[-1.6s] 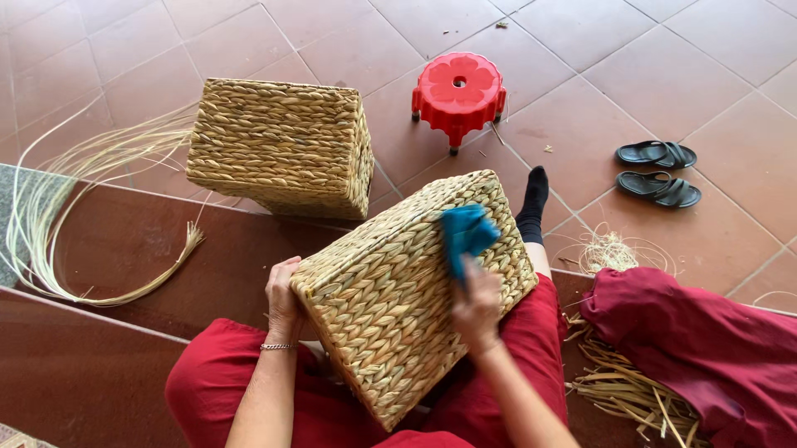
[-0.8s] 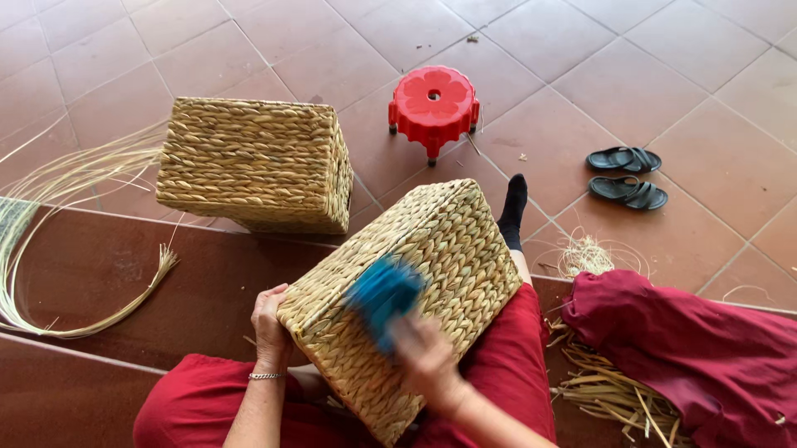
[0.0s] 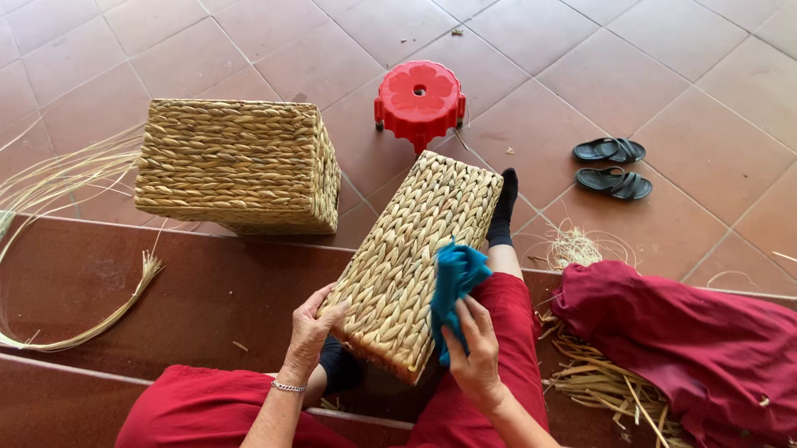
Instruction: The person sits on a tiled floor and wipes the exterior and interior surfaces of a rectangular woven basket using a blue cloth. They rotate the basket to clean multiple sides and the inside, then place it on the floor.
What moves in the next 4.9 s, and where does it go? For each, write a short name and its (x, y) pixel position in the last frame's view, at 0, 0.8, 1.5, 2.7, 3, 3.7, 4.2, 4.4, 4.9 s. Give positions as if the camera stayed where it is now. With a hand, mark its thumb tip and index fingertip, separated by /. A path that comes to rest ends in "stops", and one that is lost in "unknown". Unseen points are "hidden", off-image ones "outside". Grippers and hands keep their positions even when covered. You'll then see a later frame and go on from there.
large rectangular woven basket: (413, 261) (428, 271) (428, 264) (412, 283) (418, 277) (424, 256) (414, 271) (430, 250) (416, 267)
blue cloth: (456, 289) (369, 312) (359, 317) (473, 191) (374, 365) (353, 335) (447, 167) (366, 311) (465, 160)
left hand: (341, 305)/(340, 287) (339, 306)/(350, 319) (337, 312)/(349, 313) (332, 312)/(346, 318) (332, 313)/(344, 330) (327, 313)/(315, 294) (322, 292)/(352, 307) (314, 295)/(350, 305) (343, 291)/(361, 299)
right hand: (443, 329)/(450, 300) (399, 323)/(389, 319) (384, 347)/(372, 320) (477, 226)/(475, 205) (401, 403)/(385, 375) (362, 359)/(355, 336) (451, 193)/(453, 171) (386, 321)/(379, 306) (474, 181)/(475, 160)

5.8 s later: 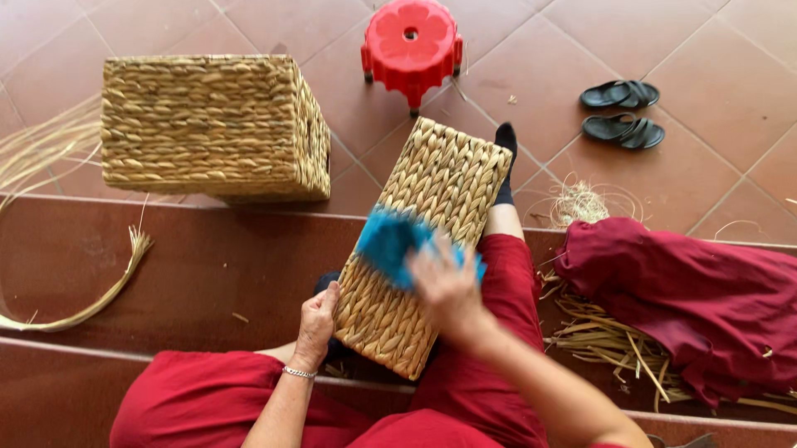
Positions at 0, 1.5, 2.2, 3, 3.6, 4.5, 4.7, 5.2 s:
large rectangular woven basket: (421, 246) (415, 250) (416, 251) (434, 241) (443, 245) (439, 248) (434, 246) (435, 240)
blue cloth: (401, 246) (389, 230) (438, 161) (573, 185) (412, 274) (457, 203) (499, 164) (413, 251)
left hand: (333, 286)/(348, 301) (309, 284)/(345, 290) (322, 280)/(352, 287) (416, 315)/(398, 314) (410, 330)/(401, 315) (406, 335)/(370, 270) (405, 329)/(376, 270) (407, 333)/(382, 274)
right hand: (422, 283)/(412, 257) (410, 251)/(399, 233) (445, 194)/(447, 169) (569, 203)/(576, 194) (452, 295)/(420, 284) (496, 218)/(474, 202) (520, 183)/(503, 159) (457, 256)/(430, 243)

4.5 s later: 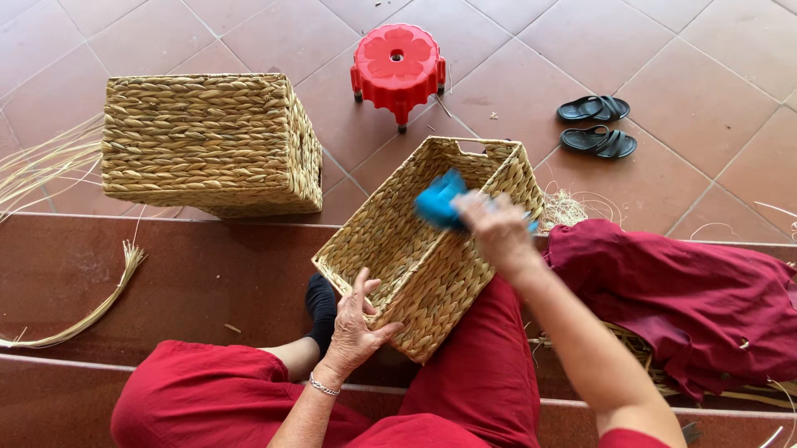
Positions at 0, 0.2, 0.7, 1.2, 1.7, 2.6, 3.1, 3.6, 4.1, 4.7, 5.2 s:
large rectangular woven basket: (430, 246) (425, 245) (426, 239) (428, 238) (424, 241) (426, 244) (413, 233) (416, 219) (362, 221) (216, 269) (57, 389)
blue cloth: (446, 203) (483, 166) (405, 247) (402, 253) (476, 164) (381, 287) (380, 314) (498, 176) (498, 202) (403, 160) (182, 212)
left hand: (400, 332)/(365, 269) (400, 326)/(371, 268) (401, 329)/(376, 273) (402, 332)/(395, 311) (400, 326)/(387, 329) (356, 315)/(358, 312) (350, 300)/(350, 294) (362, 256)/(367, 273) (155, 319)/(199, 312) (27, 391)/(77, 364) outside
right hand: (482, 216)/(461, 201) (503, 183)/(487, 161) (447, 251)/(421, 238) (438, 278)/(407, 258) (494, 182)/(486, 163) (422, 313)/(402, 299) (421, 330)/(393, 317) (493, 190)/(499, 169) (516, 182)/(498, 178) (392, 134)/(391, 115) (157, 229)/(172, 184)

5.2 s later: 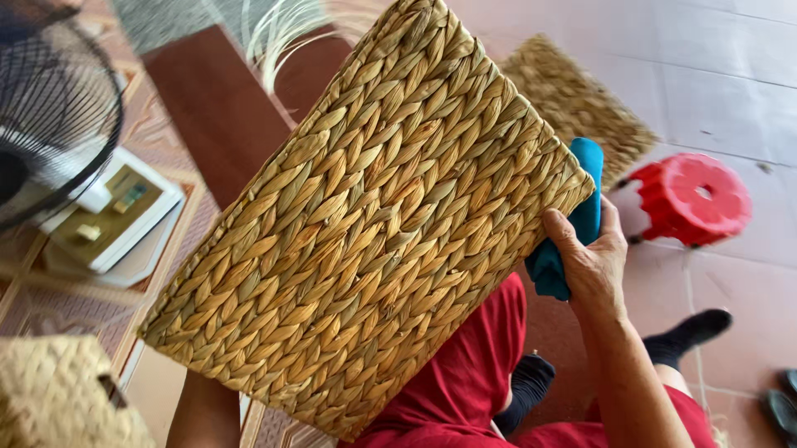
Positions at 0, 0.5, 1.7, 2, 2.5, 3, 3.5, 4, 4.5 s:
large rectangular woven basket: (367, 224) (312, 261) (313, 239) (317, 232) (51, 345) outside outside outside outside
blue cloth: (570, 218) (454, 239) (384, 147) (422, 172) (308, 236) (25, 338) (125, 363) (173, 328) (257, 289)
left hand: (216, 245)/(247, 241) (180, 269)/(211, 261) (208, 357)/(223, 337) (246, 351)/(249, 344) outside outside outside outside outside
right hand: (554, 216)/(577, 190) (432, 231)/(449, 203) (397, 167)/(387, 145) (416, 165)/(413, 163) (290, 233)/(281, 219) (42, 352)/(22, 328) (127, 379)/(114, 354) (181, 331)/(168, 316) (257, 293)/(255, 279)

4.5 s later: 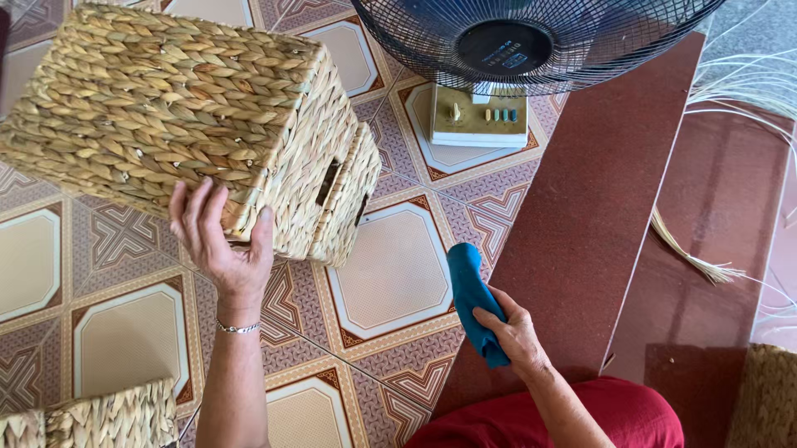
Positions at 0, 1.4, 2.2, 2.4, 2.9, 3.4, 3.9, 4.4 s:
blue cloth: (474, 302) outside outside outside outside outside outside outside
smaller rectangular woven basket: (770, 398) outside outside outside outside outside outside outside
left hand: (267, 206)/(223, 188) outside outside outside outside outside outside outside
right hand: (475, 311)/(479, 289) outside outside outside outside outside outside outside

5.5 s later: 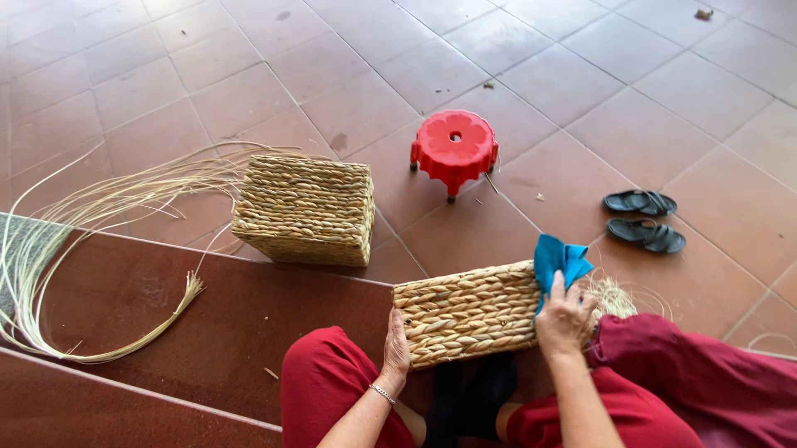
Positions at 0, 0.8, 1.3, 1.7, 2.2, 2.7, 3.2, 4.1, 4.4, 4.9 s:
blue cloth: (559, 265) (548, 256) (516, 252) (415, 268) (569, 268) (452, 293) (593, 297) (496, 323) (465, 323) (427, 340)
smaller rectangular woven basket: (473, 311) (483, 300) (490, 296) (500, 291) (483, 312) (489, 313) (496, 315) (500, 349) stops
left hand: (394, 302)/(404, 294) (398, 290)/(400, 283) (401, 286)/(401, 280) (409, 285)/(405, 280) (399, 299)/(403, 285) (392, 310)/(410, 303) (403, 285)/(414, 283) (416, 341)/(440, 341) (416, 342)/(434, 338) (412, 341)/(429, 340)
right hand: (550, 293)/(557, 266) (536, 291)/(542, 269) (535, 281)/(526, 264) (439, 301)/(427, 280) (568, 296)/(570, 271) (483, 331)/(466, 305) (594, 301)/(594, 286) (501, 361)/(494, 339) (494, 351)/(487, 343) (446, 367)/(437, 345)

